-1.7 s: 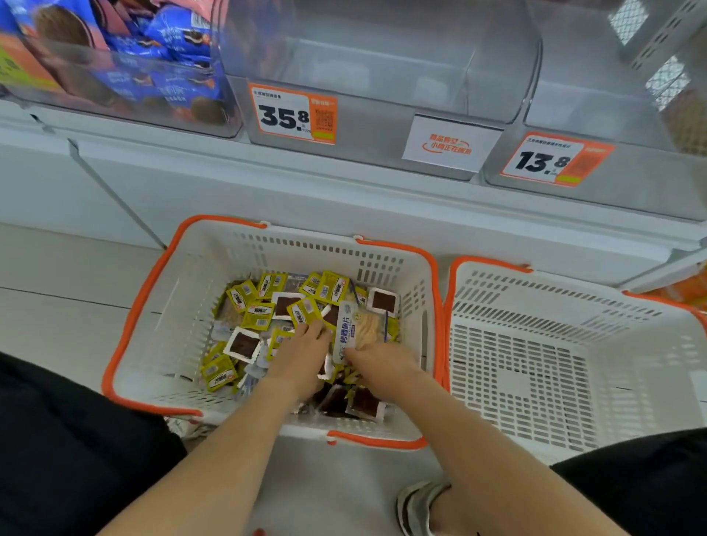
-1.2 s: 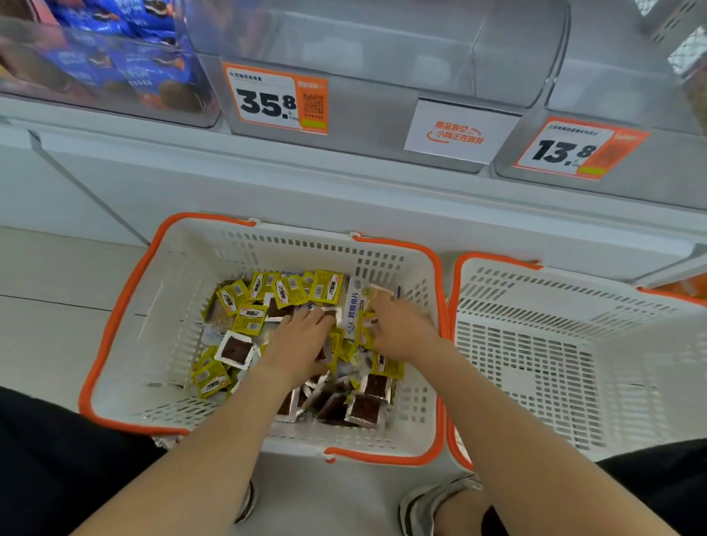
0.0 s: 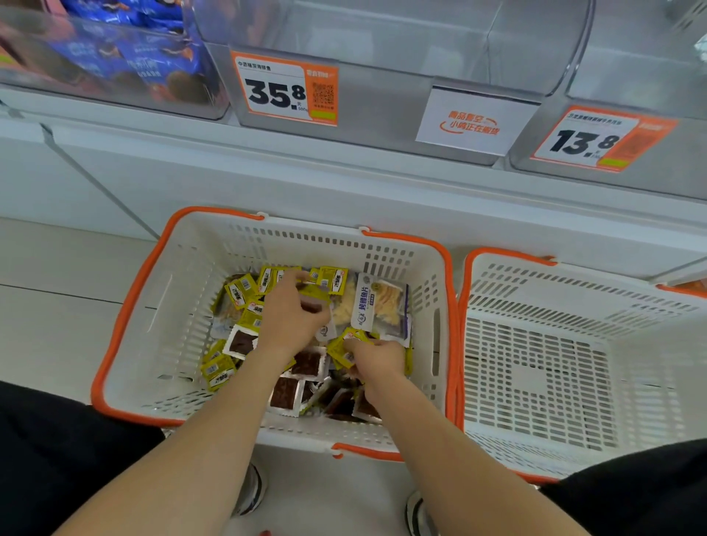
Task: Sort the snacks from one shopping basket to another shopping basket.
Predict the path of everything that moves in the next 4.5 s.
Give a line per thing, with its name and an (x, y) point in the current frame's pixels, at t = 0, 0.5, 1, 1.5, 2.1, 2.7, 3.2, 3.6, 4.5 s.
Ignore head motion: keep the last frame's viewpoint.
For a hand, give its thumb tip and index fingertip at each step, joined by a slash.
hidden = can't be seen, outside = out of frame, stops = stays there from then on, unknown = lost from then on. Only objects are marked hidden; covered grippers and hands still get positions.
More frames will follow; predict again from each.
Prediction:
handful of yellow snack packets: (348, 345) (358, 325) (362, 331) (393, 282) (508, 397) stops
handful of yellow snack packets: hidden hidden hidden hidden hidden (385, 298) (378, 296) (376, 295) (427, 288)
left hand: (326, 314)/(312, 284) (346, 342)/(333, 311) (348, 358)/(356, 325) (406, 299)/(389, 269) (423, 331)/(435, 330) (350, 352)/(337, 304) (346, 345)/(344, 322) (357, 331)/(365, 283) (415, 270)/(412, 248)
right hand: (346, 345)/(353, 345) (375, 325)/(381, 317) (372, 329)/(381, 320) (414, 273)/(417, 252) (521, 331)/(514, 323) (415, 342)/(401, 332) (392, 346)/(388, 290) (386, 319)/(391, 282) (436, 280)/(442, 263)

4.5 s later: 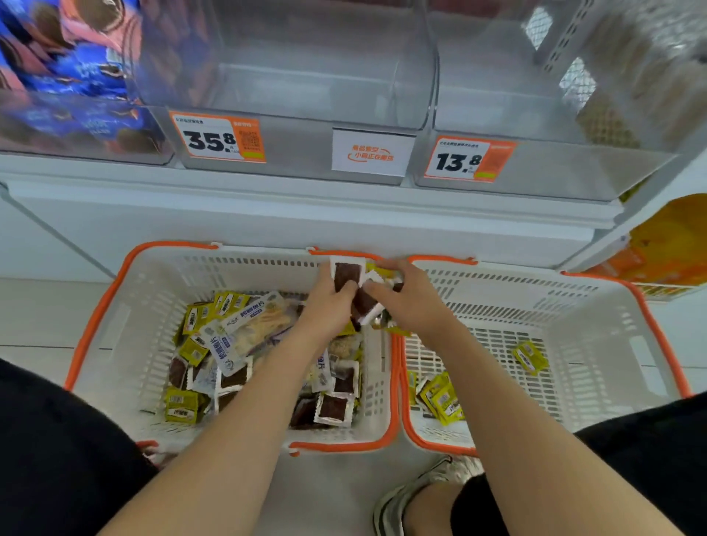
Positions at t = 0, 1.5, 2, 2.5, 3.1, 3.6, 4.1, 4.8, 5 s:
handful of yellow snack packets: (365, 293) (438, 379) (438, 379) (438, 379) (438, 379) (438, 379) (438, 379) (438, 379) hidden
handful of yellow snack packets: hidden hidden hidden (295, 386) (295, 386) (300, 388) (308, 395) (364, 291) (429, 312)
left hand: (351, 278)/(348, 260) (305, 379)/(281, 358) (289, 330)/(295, 324) (220, 369)/(235, 325) (253, 365)/(251, 368) (301, 402)/(282, 361) (294, 414)/(305, 387) (363, 309)/(377, 285) (429, 326)/(426, 302)
right hand: (366, 283)/(372, 269) (332, 368)/(317, 332) (321, 335)/(316, 318) (319, 362)/(319, 331) (318, 396)/(323, 353) (326, 412)/(304, 365) (310, 417)/(310, 377) (357, 312)/(370, 279) (434, 319)/(448, 319)

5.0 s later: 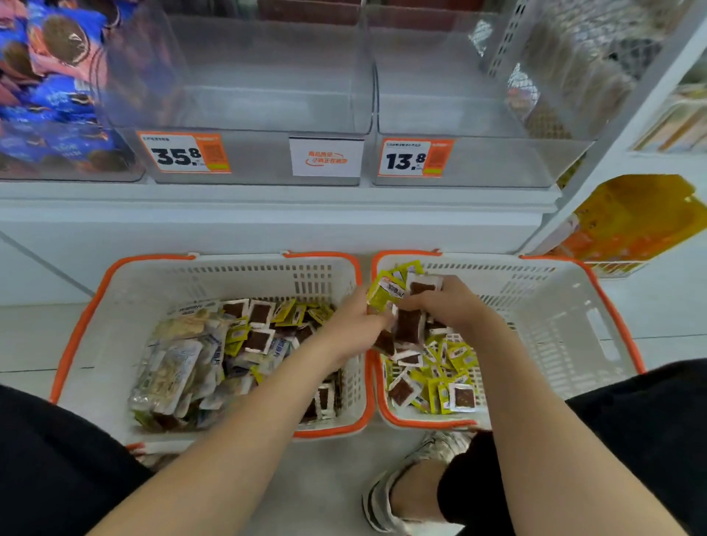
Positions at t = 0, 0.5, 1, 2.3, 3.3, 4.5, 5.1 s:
handful of yellow snack packets: (402, 304) (430, 341) (430, 341) (430, 341) hidden hidden hidden
handful of yellow snack packets: (287, 315) (287, 315) (288, 316) (300, 293) (435, 346) stops
left hand: (394, 312)/(391, 291) (302, 333)/(312, 327) (266, 325)/(249, 302) (287, 293)/(292, 284) (278, 359)/(274, 335) (245, 361)/(268, 326) (262, 419)/(261, 386)
right hand: (400, 306)/(414, 305) (340, 308)/(330, 300) (305, 342)/(303, 293) (291, 298)/(294, 273) (329, 330)/(320, 331) (288, 422)/(315, 353) (310, 399)/(306, 378)

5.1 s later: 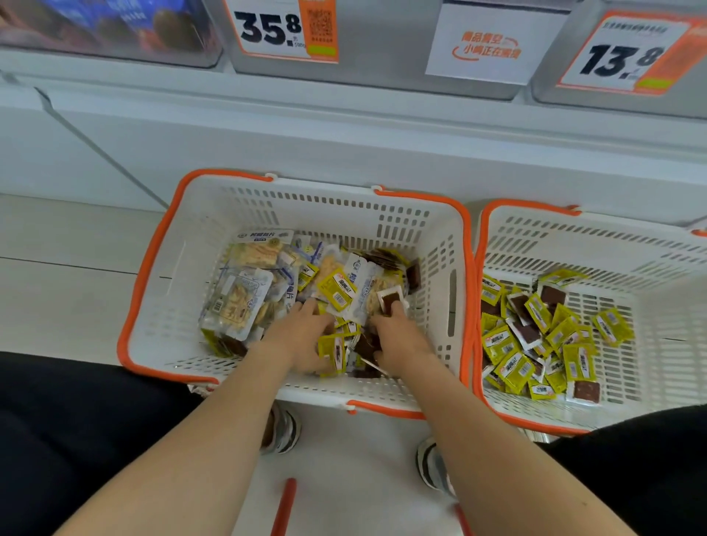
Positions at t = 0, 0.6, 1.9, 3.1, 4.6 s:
handful of yellow snack packets: (348, 345) (354, 338) (540, 342) (540, 342) hidden
handful of yellow snack packets: hidden hidden hidden (363, 285) (393, 246)
clear fish snack pouch: hidden (383, 294) hidden (379, 310) (379, 310)
left hand: (330, 366)/(329, 330) (318, 314)/(339, 302) (427, 285)/(435, 294) (344, 308)/(340, 293) (370, 240)/(384, 235)
right hand: (379, 354)/(376, 331) (396, 342)/(387, 325) (489, 267)/(473, 256) (401, 270)/(389, 245) (425, 256)/(415, 241)

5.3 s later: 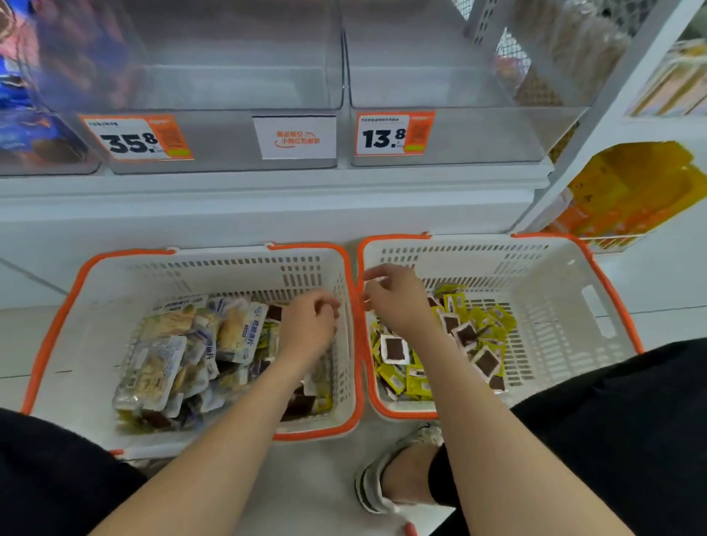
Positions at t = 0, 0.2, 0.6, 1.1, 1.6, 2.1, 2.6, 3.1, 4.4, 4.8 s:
handful of yellow snack packets: hidden hidden hidden hidden (280, 345) (269, 352) (283, 354) (295, 332) (438, 342) (438, 342)
clear fish snack pouch: (304, 355) (303, 355) (309, 360) (288, 323) (161, 311) stops
left hand: (324, 303)/(340, 304) (300, 347)/(277, 336) (309, 362)/(289, 324) (285, 326)/(274, 299) (254, 355)/(257, 333) (230, 395)/(233, 366) (257, 400)/(263, 335) (281, 335)/(278, 317) (274, 354)/(285, 338) (285, 328)/(295, 294)
right hand: (371, 286)/(363, 282) (326, 306)/(316, 303) (329, 317)/(320, 312) (323, 319)/(319, 318) (315, 337)/(304, 330) (260, 375)/(287, 305) (264, 370)/(281, 331) (281, 348)/(283, 323) (359, 292)/(349, 291) (313, 307)/(304, 303)

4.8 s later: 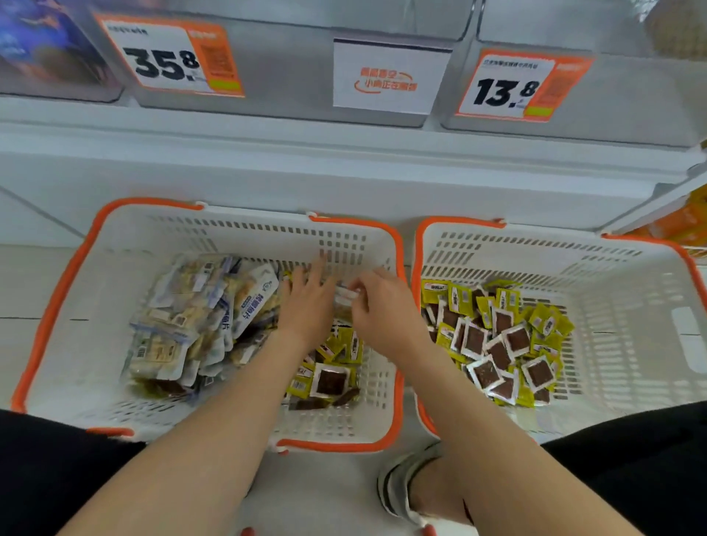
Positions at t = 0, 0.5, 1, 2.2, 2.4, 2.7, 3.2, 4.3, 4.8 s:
handful of yellow snack packets: (329, 367) (329, 367) (322, 364) (312, 352) (312, 325) (322, 276) (466, 333) (478, 341) (478, 341)
clear fish snack pouch: (342, 296) (229, 271) (199, 290) stops
left hand: (320, 308)/(334, 271) (213, 275)/(202, 254) (292, 378)/(310, 330) (285, 348)/(302, 335) (300, 328)/(302, 320) (319, 288)/(323, 277) (490, 330)/(452, 277) (294, 332)/(310, 308) (296, 320)/(299, 288)
right hand: (362, 295)/(350, 288) (343, 302)/(333, 295) (335, 400)/(326, 340) (321, 370)/(319, 350) (307, 333)/(319, 307) (317, 276)/(325, 239) (488, 292)/(507, 295) (348, 351)/(340, 327) (346, 341)/(335, 302)

